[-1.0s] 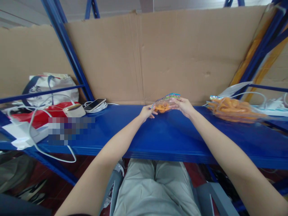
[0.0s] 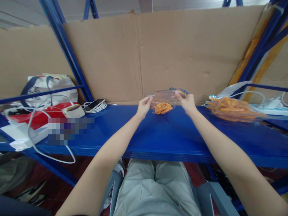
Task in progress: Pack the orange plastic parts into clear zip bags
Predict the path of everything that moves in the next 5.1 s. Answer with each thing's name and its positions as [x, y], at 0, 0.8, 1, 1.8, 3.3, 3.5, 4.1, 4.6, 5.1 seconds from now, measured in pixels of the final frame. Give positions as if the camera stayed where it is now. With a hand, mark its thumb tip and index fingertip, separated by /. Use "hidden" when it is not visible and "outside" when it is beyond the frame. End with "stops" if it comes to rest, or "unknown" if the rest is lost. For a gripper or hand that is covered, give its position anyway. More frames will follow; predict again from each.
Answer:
clear zip bag with colorful header: [165, 100] [166, 97] [162, 97] [161, 114] [168, 109] [169, 112] [168, 107] [168, 97] [168, 94]
left hand: [154, 95]/[155, 95] [143, 92]/[149, 94] [145, 91]/[147, 93] [155, 105]/[151, 104] [154, 103]/[155, 109] [153, 101]/[154, 109] [150, 101]/[153, 107] [154, 102]/[156, 107] [156, 106]/[156, 108]
right hand: [174, 91]/[172, 92] [187, 81]/[177, 84] [179, 88]/[174, 94] [171, 102]/[172, 105] [183, 97]/[183, 99] [181, 97]/[181, 100] [184, 98]/[185, 99] [185, 101]/[186, 100] [187, 99]/[187, 99]

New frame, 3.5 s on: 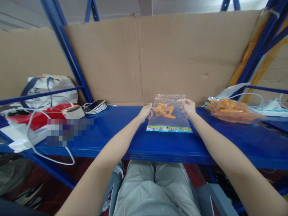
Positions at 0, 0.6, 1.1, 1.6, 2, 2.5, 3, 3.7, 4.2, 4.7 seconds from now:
clear zip bag with colorful header: [169, 113] [168, 108] [168, 99] [167, 96] [167, 94] [166, 99] [152, 88] [112, 108] stops
left hand: [152, 102]/[154, 110] [149, 102]/[153, 108] [154, 103]/[156, 108] [156, 107]/[155, 109] [156, 108]/[155, 108] [152, 115]/[160, 105] [144, 101]/[152, 93] [115, 116]/[116, 112] unknown
right hand: [180, 99]/[181, 101] [183, 99]/[184, 100] [185, 102]/[186, 101] [187, 100]/[186, 100] [176, 103]/[176, 103] [177, 102]/[176, 102] [175, 98]/[173, 97] [162, 111]/[162, 113] [164, 115]/[161, 114] [166, 114]/[164, 113]

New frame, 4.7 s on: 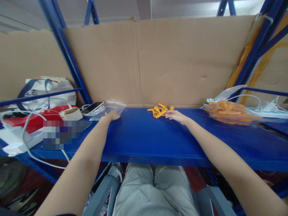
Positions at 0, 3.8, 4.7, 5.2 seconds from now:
clear zip bag filled with orange parts: [226, 108] [165, 107] [157, 104] [160, 109]
right hand: [165, 116]/[163, 115] [174, 100]/[174, 110] [166, 104]/[161, 105] [161, 114]/[159, 108]

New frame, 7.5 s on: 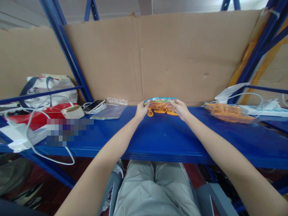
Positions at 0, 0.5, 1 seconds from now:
right hand: [169, 101]/[169, 101] [164, 108]/[163, 103] [166, 103]/[164, 102]

